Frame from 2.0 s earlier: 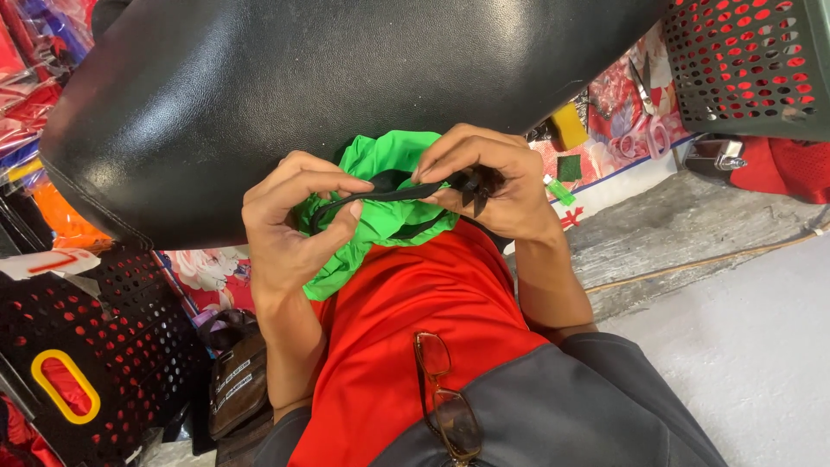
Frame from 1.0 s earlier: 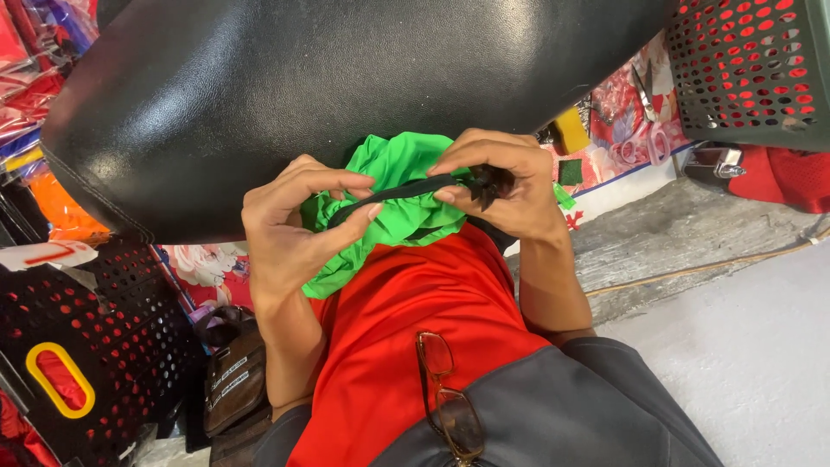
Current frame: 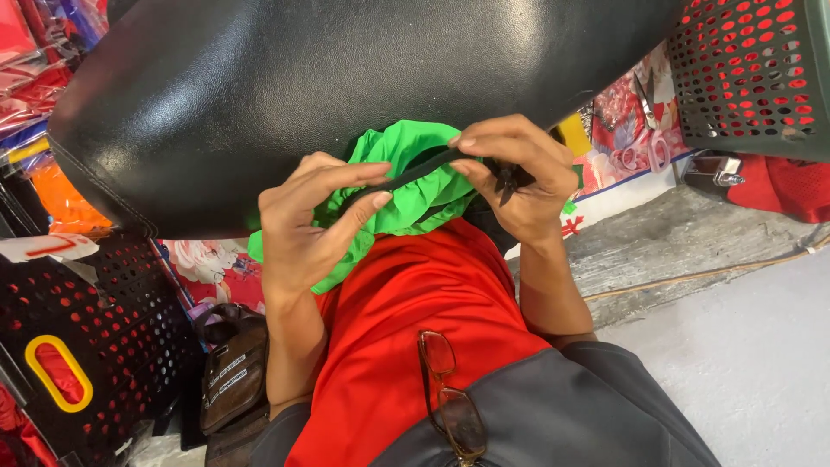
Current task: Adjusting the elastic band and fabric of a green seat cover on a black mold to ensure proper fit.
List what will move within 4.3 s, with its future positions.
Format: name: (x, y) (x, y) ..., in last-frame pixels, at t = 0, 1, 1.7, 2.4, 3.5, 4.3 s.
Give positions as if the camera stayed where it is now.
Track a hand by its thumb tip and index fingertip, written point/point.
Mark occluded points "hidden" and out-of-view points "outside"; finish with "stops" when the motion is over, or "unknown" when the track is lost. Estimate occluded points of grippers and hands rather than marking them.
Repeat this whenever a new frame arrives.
green seat cover with black elastic: (396, 192) (407, 190) (405, 190) (408, 192) (408, 193) (412, 186)
black thread snips: (508, 179) (493, 154) (456, 164) (460, 167) (458, 170) (589, 166)
left hand: (384, 185)/(385, 172) (392, 166)/(393, 161) (397, 162)/(393, 157) (398, 161)/(397, 158) (400, 165)/(399, 160) (392, 171)/(399, 162)
right hand: (442, 156)/(452, 142) (451, 127)/(443, 127) (438, 170)/(437, 135) (427, 173)/(424, 151) (425, 170)/(426, 159) (575, 180)/(568, 156)

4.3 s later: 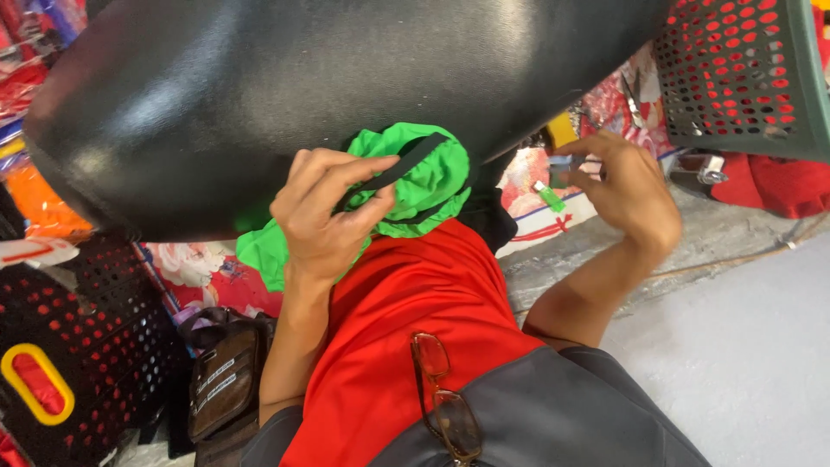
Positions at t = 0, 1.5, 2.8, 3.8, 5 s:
green seat cover with black elastic: (402, 185) (395, 186) (382, 186) (387, 186) (389, 205)
black thread snips: (578, 162) (507, 179) (507, 179) hidden hidden
green lighter: (550, 196) (566, 191) hidden (472, 253) (515, 206)
left hand: (381, 170)/(388, 162) (392, 161)/(381, 160) (406, 177)/(405, 169) (400, 164)/(396, 170) (399, 190)/(391, 198)
right hand: (565, 176)/(557, 153) (553, 184)/(563, 176) (440, 162)/(422, 204) (452, 212)/(424, 163) (421, 191)/(419, 174)

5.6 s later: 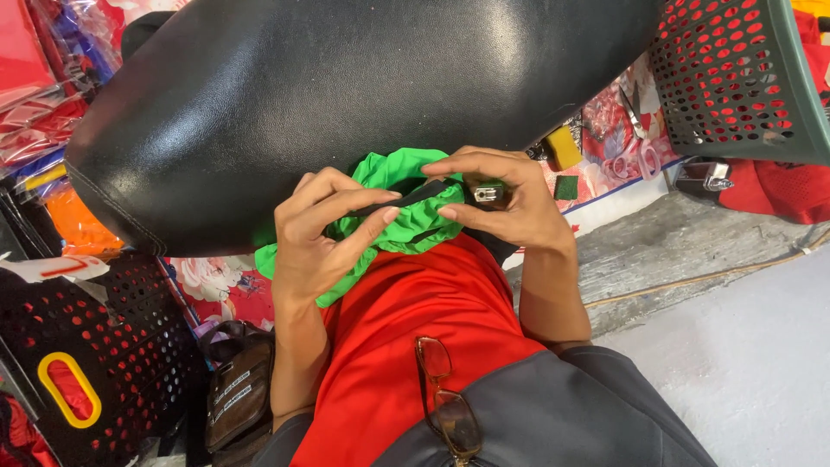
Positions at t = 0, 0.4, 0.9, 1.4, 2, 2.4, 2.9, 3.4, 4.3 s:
green seat cover with black elastic: (396, 210) (388, 215) (382, 201) (386, 207) (391, 205) (378, 200) (210, 55) outside outside
green lighter: (488, 195) (487, 210) (458, 254) (456, 261) (456, 248) (493, 169) outside outside hidden
left hand: (396, 205)/(395, 194) (366, 208)/(375, 209) (322, 224)/(329, 239) (311, 225)/(317, 243) (380, 240)/(373, 190) (364, 221)/(354, 181) unknown
right hand: (436, 206)/(426, 173) (440, 240)/(437, 229) (419, 214)/(428, 214) (421, 217)/(433, 213) (424, 195)/(420, 194) (418, 133)/(434, 122) outside outside unknown

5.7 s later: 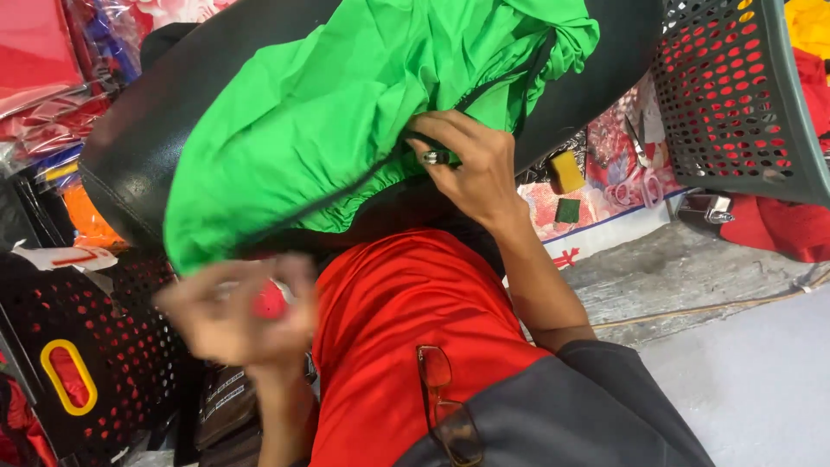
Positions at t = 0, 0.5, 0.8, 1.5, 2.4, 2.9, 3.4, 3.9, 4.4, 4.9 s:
green seat cover with black elastic: (370, 110) (377, 107) (387, 106) (397, 108) (405, 112) (410, 111) (409, 121) (403, 125) (406, 128) (408, 131)
green lighter: (438, 156) (473, 137) (507, 138) (565, 224) (558, 209) stops
dark green scouring pad: (567, 210) (567, 210) (567, 210) hidden hidden (571, 207) (632, 135) (496, 131) (488, 142) (477, 147)
left hand: (271, 251)/(277, 272) (371, 145)/(401, 156) (376, 145)/(398, 157) (380, 146)/(402, 164) (478, 153)/(465, 148) (481, 129)/(483, 119) (470, 148)/(479, 138) (475, 164)/(493, 154) (456, 167)/(495, 161) (456, 147)/(513, 150)
right hand: (409, 137)/(409, 127) (428, 128)/(430, 135) (458, 121)/(475, 90) (560, 211)/(559, 209) (568, 167)/(583, 165) (563, 213)/(588, 198) (620, 128)/(636, 128) (483, 164)/(481, 150) (476, 175)/(469, 169) (463, 183)/(459, 172)

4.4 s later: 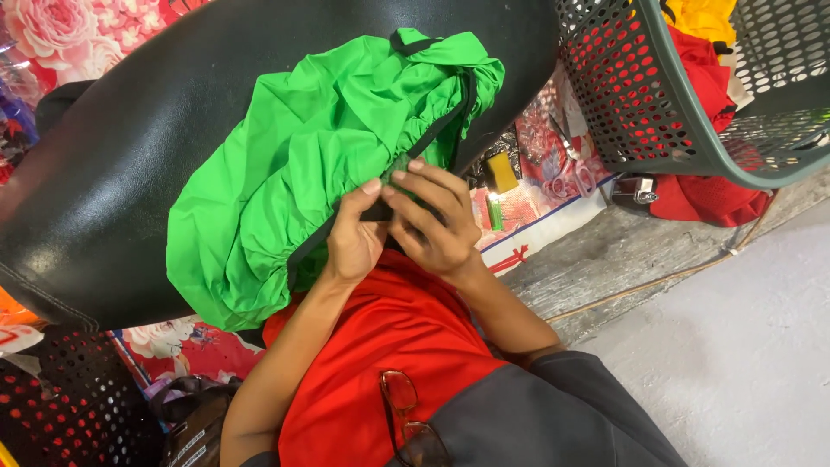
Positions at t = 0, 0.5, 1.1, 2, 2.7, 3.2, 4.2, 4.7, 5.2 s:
green seat cover with black elastic: (318, 162) (313, 168) (313, 169) (316, 170) (315, 170) (317, 169) (316, 178) (295, 165) (176, 29)
dark green scouring pad: (399, 166) (387, 173) (426, 136) (449, 130) (400, 173) (393, 179) (501, 151) (495, 81) (484, 82)
left hand: (376, 192)/(412, 183) (366, 176)/(420, 173) (355, 179)/(417, 166) (337, 181)/(396, 150) (341, 196)/(385, 168) (338, 197)/(372, 154) (307, 191)/(352, 155) (213, 218)/(266, 134) outside
right hand: (394, 199)/(384, 195) (382, 208)/(374, 199) (426, 162)/(422, 149) (456, 146)/(450, 135) (398, 199)/(394, 192) (394, 205)/(389, 197) (515, 157)/(490, 159) (450, 99)/(467, 65) (487, 24)/outside

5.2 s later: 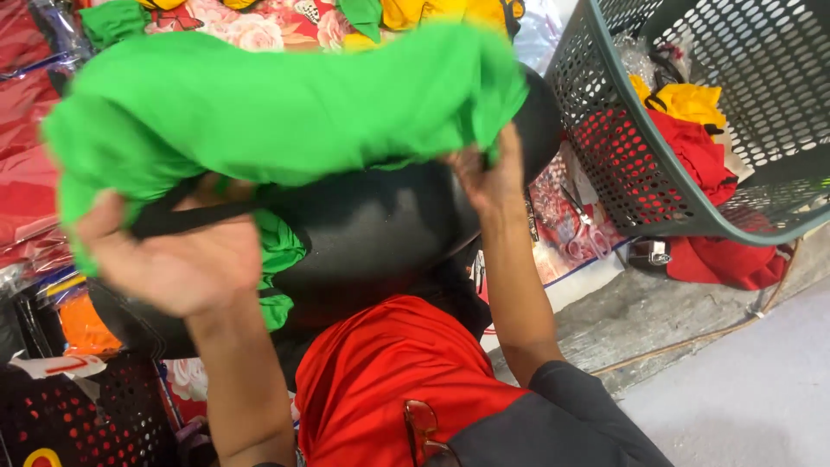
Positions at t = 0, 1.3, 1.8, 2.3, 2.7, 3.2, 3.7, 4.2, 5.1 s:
green seat cover with black elastic: (285, 117) (300, 219) (325, 238) (314, 232) (317, 232) (322, 229) (318, 230) (317, 232) (317, 215)
dark green scouring pad: (490, 149) (429, 139) (470, 158) (475, 181) (394, 196) (420, 177) (424, 177) (424, 182) (477, 184)
left hand: (112, 193)/(139, 141) (384, 318)/(381, 346) (382, 206)/(402, 201) (361, 193)/(362, 173) (363, 201)/(364, 186) (369, 200)/(414, 183) (343, 213)/(395, 185) (340, 219)/(394, 186) (304, 218)/(340, 196)
right hand: (494, 112)/(476, 96) (406, 148)/(405, 145) (442, 150)/(446, 153) (450, 187)/(447, 169) (388, 209)/(386, 202) (405, 204)/(402, 192) (422, 199)/(420, 192) (426, 191)/(425, 181) (470, 185)/(453, 175)

